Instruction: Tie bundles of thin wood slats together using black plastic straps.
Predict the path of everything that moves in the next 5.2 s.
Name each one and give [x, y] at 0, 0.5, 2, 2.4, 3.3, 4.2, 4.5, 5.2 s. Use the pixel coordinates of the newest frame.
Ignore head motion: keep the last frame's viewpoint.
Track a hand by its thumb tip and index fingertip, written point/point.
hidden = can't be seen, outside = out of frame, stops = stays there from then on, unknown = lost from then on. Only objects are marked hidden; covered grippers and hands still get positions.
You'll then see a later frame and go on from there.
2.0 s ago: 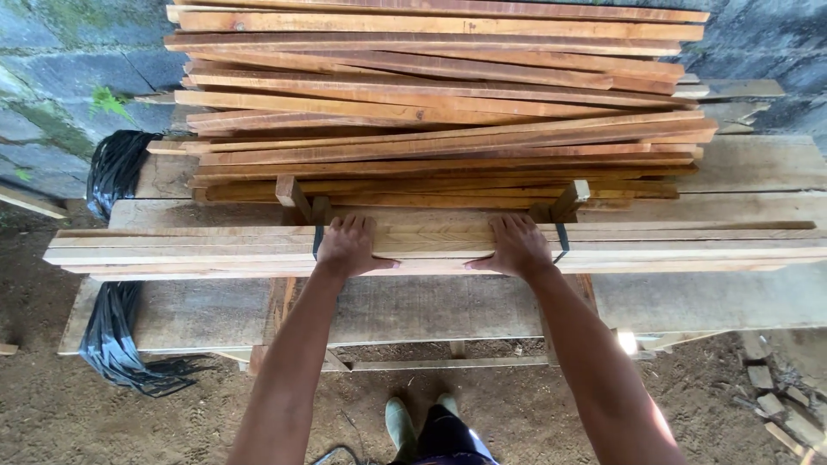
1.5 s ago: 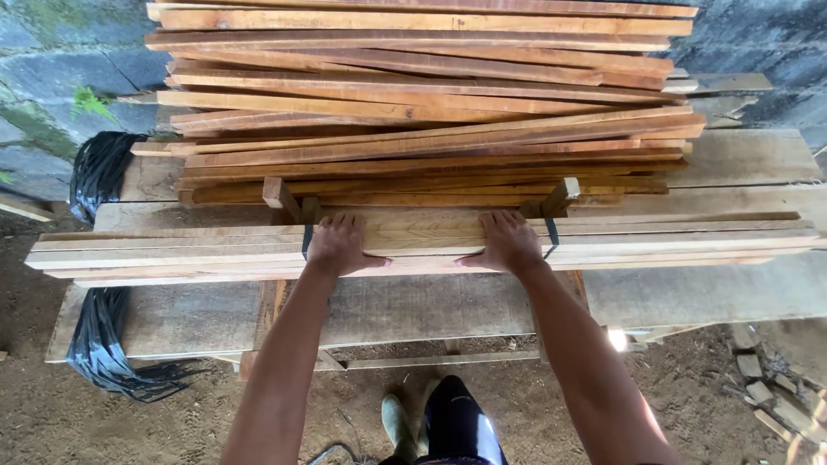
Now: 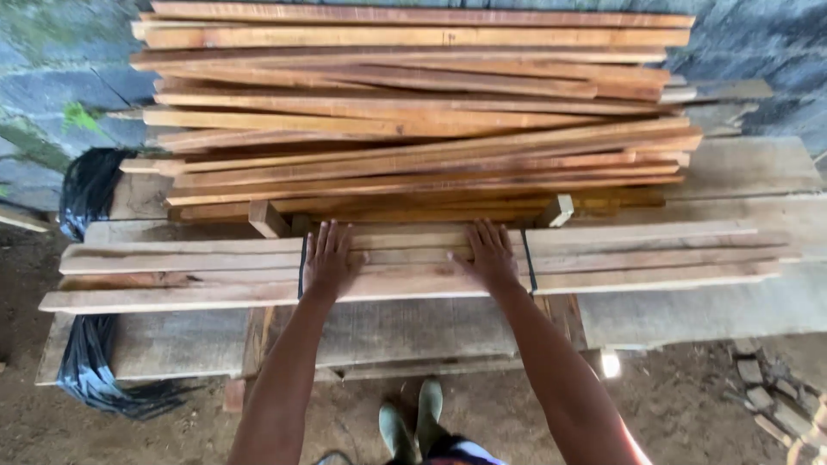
strapped bundle of pale wood slats: [419, 264] [425, 263] [427, 263] [424, 241] [420, 248] [420, 253] [389, 258] [380, 263]
left hand: [363, 259]/[351, 224] [382, 253]/[374, 226] [342, 297]/[369, 246] [342, 261]/[351, 220] [359, 269]/[354, 228] [228, 280]/[196, 223] [171, 283]/[130, 241] [133, 266]/[121, 242]
right hand: [452, 257]/[466, 225] [440, 260]/[454, 225] [496, 289]/[482, 246] [505, 255]/[496, 217] [479, 263]/[487, 222] [318, 283]/[328, 225] [269, 274]/[295, 240] [269, 281]/[275, 235]

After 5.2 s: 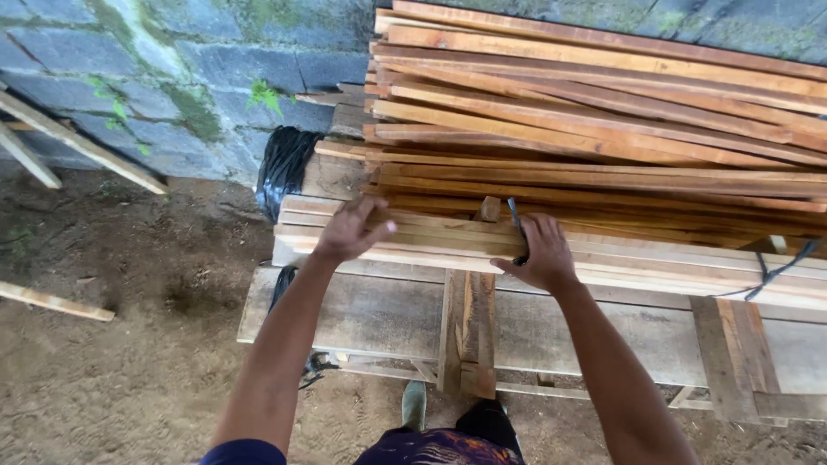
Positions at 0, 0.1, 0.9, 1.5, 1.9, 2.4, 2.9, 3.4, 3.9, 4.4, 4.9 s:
strapped bundle of pale wood slats: [640, 262] [629, 262] [622, 258] [623, 260] [624, 258] [622, 253] [626, 258] [636, 256] [659, 266] [633, 255] [616, 255]
left hand: [389, 231]/[378, 208] [344, 198]/[346, 193] [252, 214]/[268, 209] [251, 222]/[263, 221] [252, 220]/[263, 221] [326, 206]/[318, 192] [376, 257]/[372, 208] [383, 257]/[377, 208] [491, 254]/[475, 210] [603, 269]/[590, 218] [561, 272]/[564, 225]
right hand: [493, 265]/[513, 223] [471, 264]/[483, 222] [381, 253]/[405, 217] [393, 258]/[384, 207] [392, 257]/[390, 210] [378, 248]/[407, 218] [419, 261]/[427, 209] [424, 256]/[430, 212] [515, 279]/[514, 233] [663, 281]/[684, 225] [664, 279]/[683, 242]

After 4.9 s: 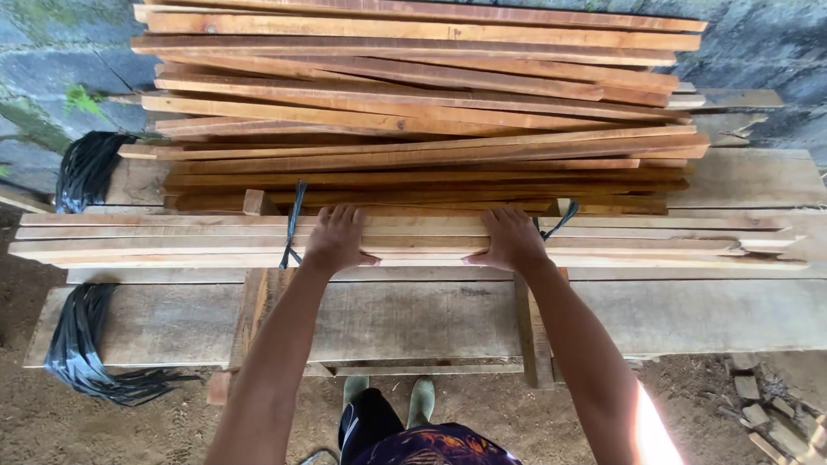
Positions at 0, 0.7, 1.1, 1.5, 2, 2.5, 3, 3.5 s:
strapped bundle of pale wood slats: [420, 240] [417, 239] [416, 262] [411, 289] [411, 274] [412, 267] [412, 260] [404, 256]
left hand: [370, 264]/[360, 215] [370, 260]/[360, 217] [368, 286]/[355, 244] [362, 309]/[348, 261] [369, 291]/[359, 239] [362, 258]/[352, 227] [362, 254]/[351, 227] [357, 281]/[369, 297]
right hand: [470, 260]/[485, 219] [472, 260]/[486, 221] [472, 279]/[485, 238] [469, 309]/[482, 265] [462, 285]/[470, 236] [469, 262]/[476, 230] [466, 259]/[475, 229] [458, 224]/[473, 218]

